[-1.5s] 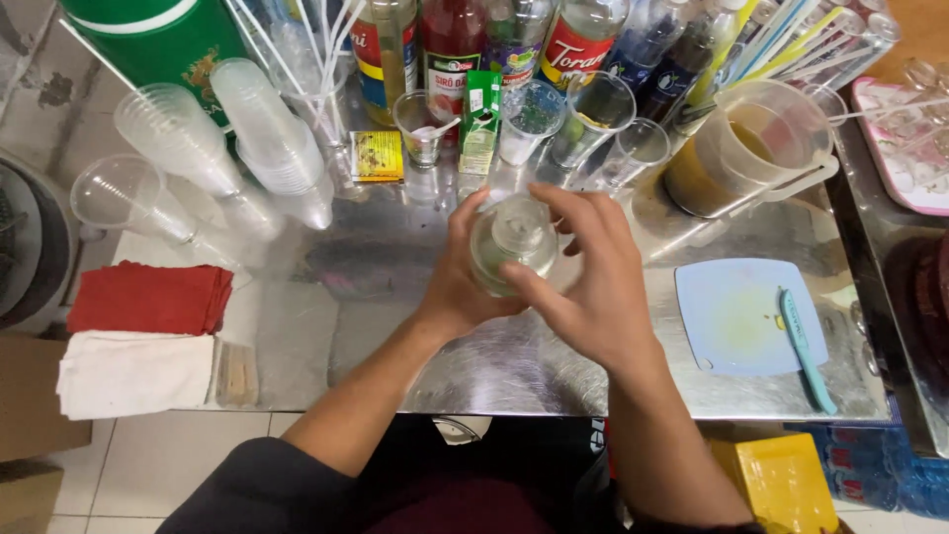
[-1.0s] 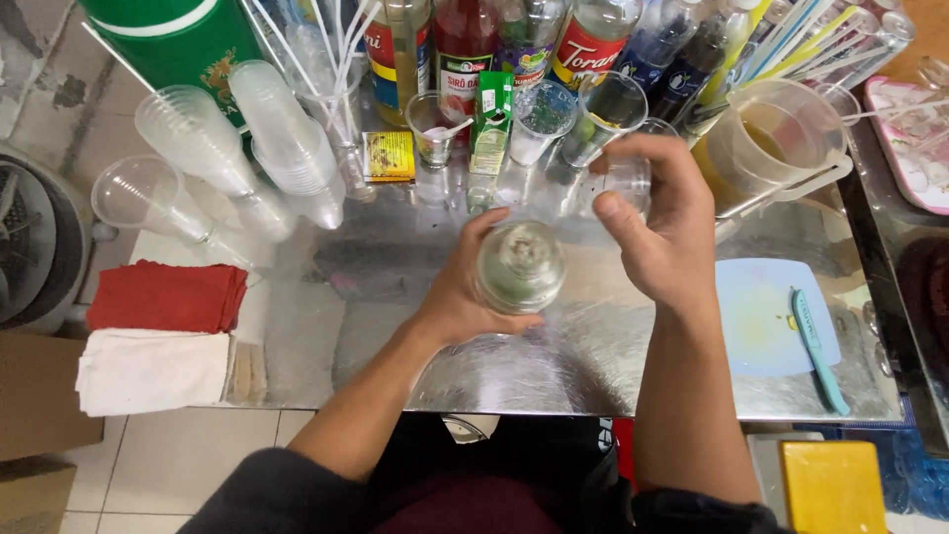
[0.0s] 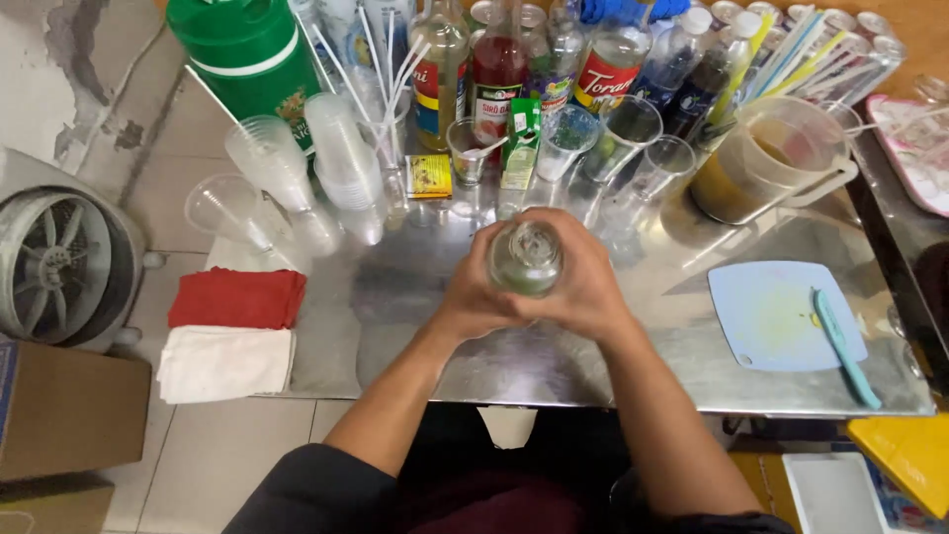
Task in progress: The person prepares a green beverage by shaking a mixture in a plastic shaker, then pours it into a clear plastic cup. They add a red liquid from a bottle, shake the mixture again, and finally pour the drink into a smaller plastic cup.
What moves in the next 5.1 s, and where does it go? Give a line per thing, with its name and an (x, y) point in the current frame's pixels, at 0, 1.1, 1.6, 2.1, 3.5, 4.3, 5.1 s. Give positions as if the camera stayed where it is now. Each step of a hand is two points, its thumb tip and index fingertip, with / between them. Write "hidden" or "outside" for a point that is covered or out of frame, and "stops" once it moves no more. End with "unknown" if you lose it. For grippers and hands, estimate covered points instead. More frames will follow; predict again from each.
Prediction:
clear domed shaker strainer lid: (528, 251) (639, 217) (616, 238) (613, 244) (613, 235) stops
clear plastic cup: (228, 211) (228, 211) (228, 211) (228, 211) (251, 210) (273, 228) (269, 219)
left hand: (539, 315)/(513, 224) (556, 329)/(503, 233) (557, 324)/(502, 232) (549, 334)/(482, 227) (296, 218)/(190, 185) (317, 228)/(206, 200) (257, 20)/outside
right hand: (497, 306)/(517, 221) (635, 255)/(677, 192) (589, 274)/(643, 217) (586, 278)/(645, 225) (611, 290)/(660, 223) (601, 283)/(652, 220) (597, 270)/(651, 219)

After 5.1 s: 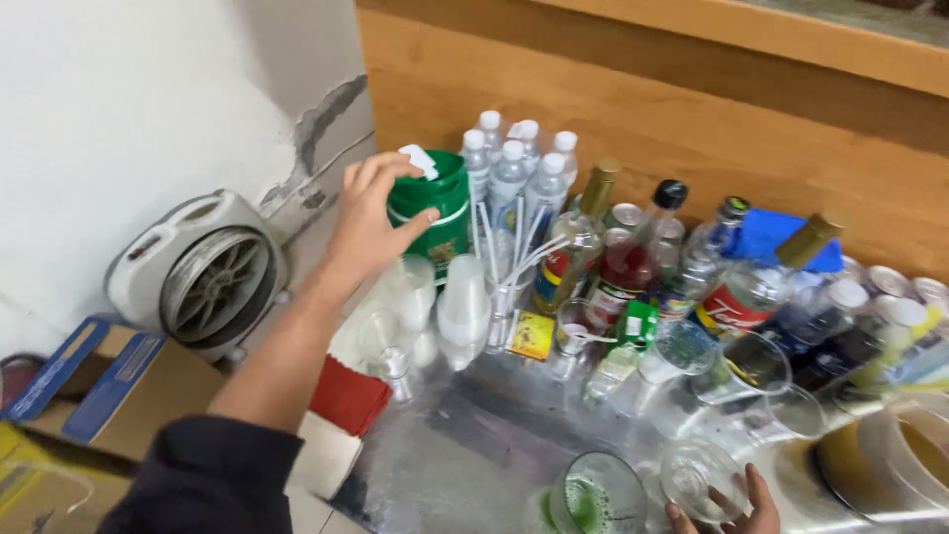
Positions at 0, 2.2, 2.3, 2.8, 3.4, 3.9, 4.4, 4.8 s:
red syrup bottle: (623, 276) (660, 185) (654, 219) (766, 370) outside outside outside outside
black bottle cap: (670, 193) outside outside (913, 101) (762, 436) (647, 462) (596, 438) (582, 441)
left hand: (435, 211)/(422, 179) outside outside outside/(924, 121) (856, 488)/(732, 411) (699, 487)/(638, 467) (587, 478)/(606, 438) (581, 479)/(595, 435)
right hand: (674, 502)/(752, 469) (780, 456)/(854, 426) (756, 421)/(831, 362) (717, 416)/(757, 304) outside outside outside outside

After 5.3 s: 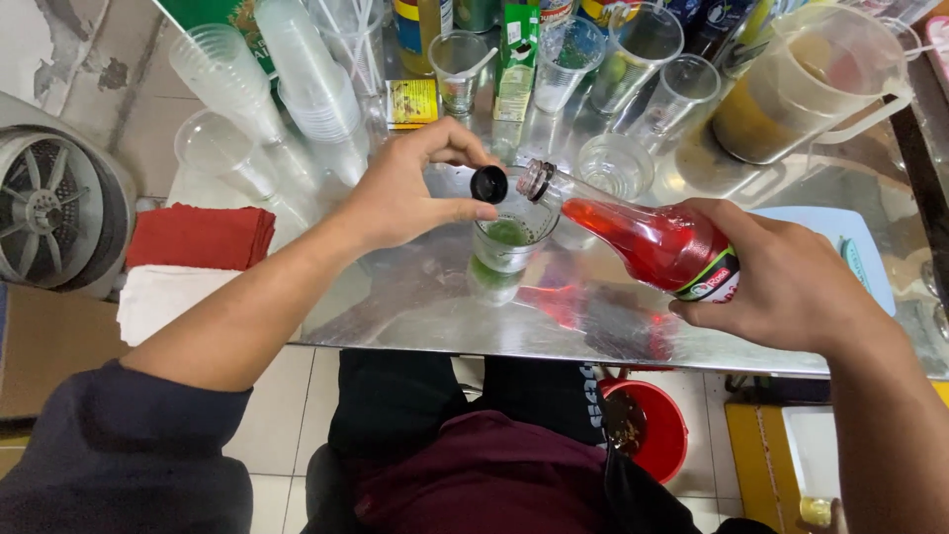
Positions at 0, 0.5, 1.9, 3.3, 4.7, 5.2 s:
red syrup bottle: (667, 248) (672, 237) (677, 232) (680, 254) (636, 261) (636, 252)
black bottle cap: (488, 184) (500, 181) (501, 177) (498, 167) (534, 120) (552, 108)
left hand: (496, 212)/(482, 166) (508, 211)/(507, 160) (510, 206)/(511, 158) (504, 197)/(510, 148) (543, 157)/(548, 90) (542, 155)/(589, 97)
right hand: (683, 309)/(680, 211) (690, 303)/(685, 192) (693, 298)/(693, 185) (664, 318)/(686, 219) (618, 320)/(632, 221) (617, 313)/(628, 216)

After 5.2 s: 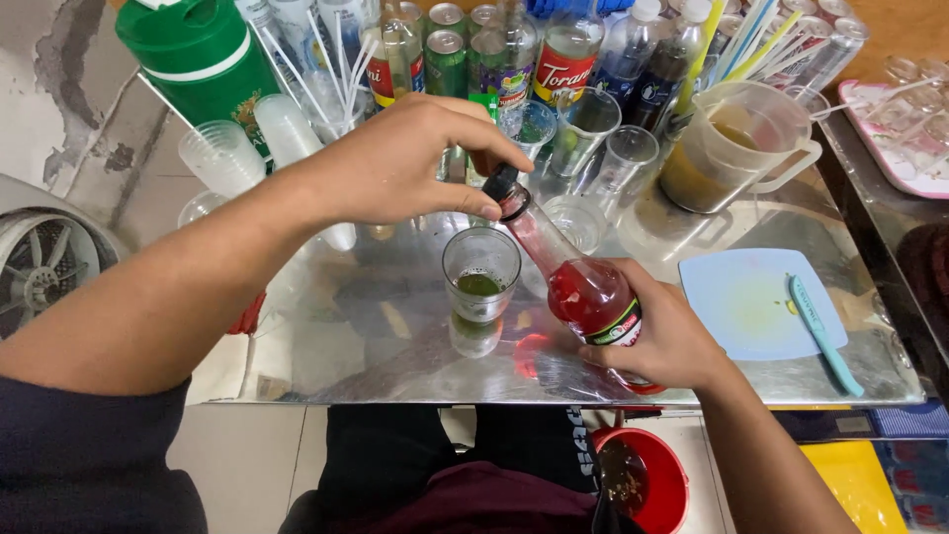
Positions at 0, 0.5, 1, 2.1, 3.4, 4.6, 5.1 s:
red syrup bottle: (593, 298) (587, 291) (580, 299) (601, 305) outside (443, 51) (458, 90)
black bottle cap: (500, 182) (510, 183) (486, 222) (495, 233) hidden outside outside
left hand: (494, 220)/(528, 173) (532, 205)/(485, 202) (477, 253)/(517, 203) (501, 252)/(498, 225) (350, 355)/(344, 334) (365, 346)/(332, 310) (360, 345)/(322, 308)
right hand: (581, 354)/(584, 266) (572, 342)/(588, 259) (578, 348)/(578, 268) (606, 359)/(595, 277) outside (420, 54)/outside (418, 11)/outside

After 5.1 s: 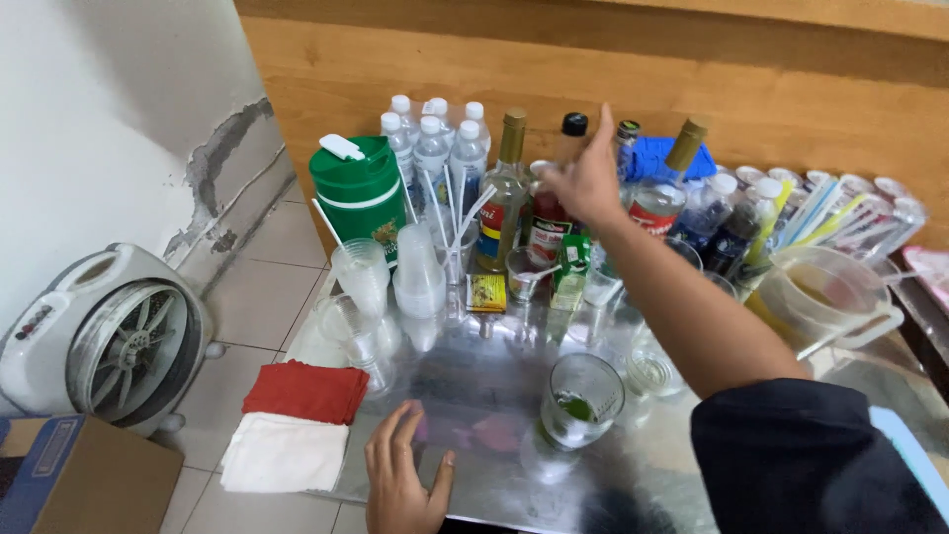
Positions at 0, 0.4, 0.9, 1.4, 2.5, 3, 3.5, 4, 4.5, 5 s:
clear plastic shaker body: (580, 399) (580, 399) (586, 390) (615, 355) (608, 354) (614, 374) (625, 397) (731, 401) (635, 409) (682, 377)
clear domed shaker strainer lid: (654, 363) (654, 363) (660, 365) (700, 346) (630, 324) (626, 331) (630, 344) (673, 372) (712, 398) (696, 385)
small clear shaker cap: hidden hidden hidden hidden (642, 315) (641, 315) (640, 316) (695, 357) (746, 396) hidden
left hand: (447, 450)/(420, 409) (473, 467)/(422, 401) (597, 444)/(553, 350) (615, 414)/(589, 330) (616, 408)/(613, 348) (619, 409)/(602, 336) (558, 439)/(516, 395) (551, 530)/(512, 464) (524, 460)/(496, 424) (518, 461)/(484, 423)
right hand: (535, 173)/(604, 105) (631, 282)/(626, 244) (636, 392)/(668, 321) (669, 386)/(682, 312) (612, 312)/(627, 287) (606, 327)/(622, 294) (580, 378)/(651, 312) (793, 435)/(790, 431) (721, 397)/(755, 405) (732, 392)/(710, 379)

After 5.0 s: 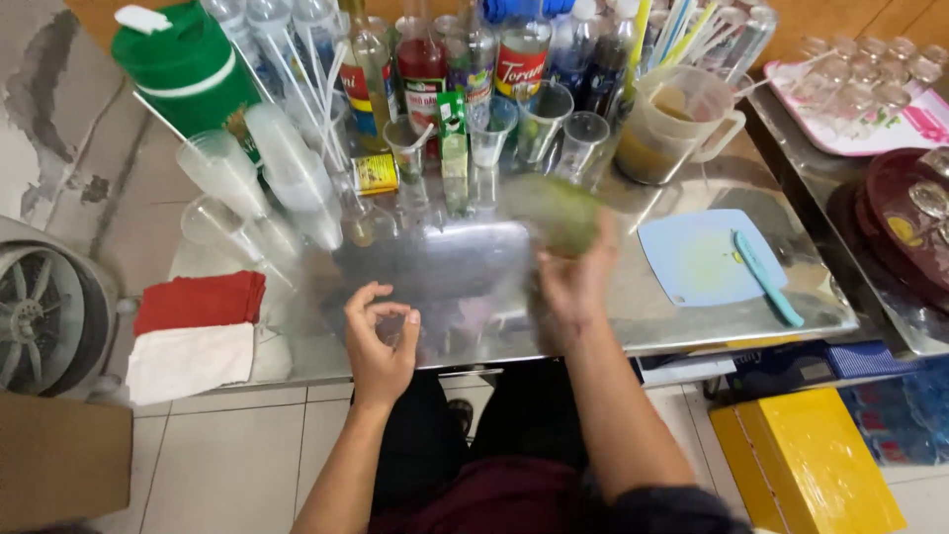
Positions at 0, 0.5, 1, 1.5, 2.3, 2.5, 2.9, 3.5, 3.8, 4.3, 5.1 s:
clear plastic shaker body: (549, 211) (504, 258) (557, 224) (518, 246) (535, 217) (524, 252) (552, 222) (522, 234) (514, 227) (531, 229) (481, 247)
clear domed shaker strainer lid: (563, 216) (547, 207) (561, 205) (575, 202) (580, 210) (581, 212) (616, 205) (584, 199) (577, 203) (564, 207) (542, 213)
small clear shaker cap: hidden hidden hidden (598, 188) (604, 195) (606, 197) (645, 203) (607, 188) (602, 196) (588, 199) (566, 204)
left hand: (412, 313)/(376, 289) (407, 314)/(375, 288) (415, 316)/(391, 292) (417, 318)/(396, 294) (413, 315)/(393, 293) (416, 319)/(398, 297) stops
right hand: (589, 213)/(578, 211) (571, 212)/(556, 204) (601, 230)/(594, 229) (584, 200)/(608, 190) (589, 222)/(597, 230) (584, 210)/(597, 202) (635, 206)/(645, 198) (569, 196)/(616, 192) (554, 196)/(614, 198) (587, 208)/(600, 208) (516, 216)/(577, 202)

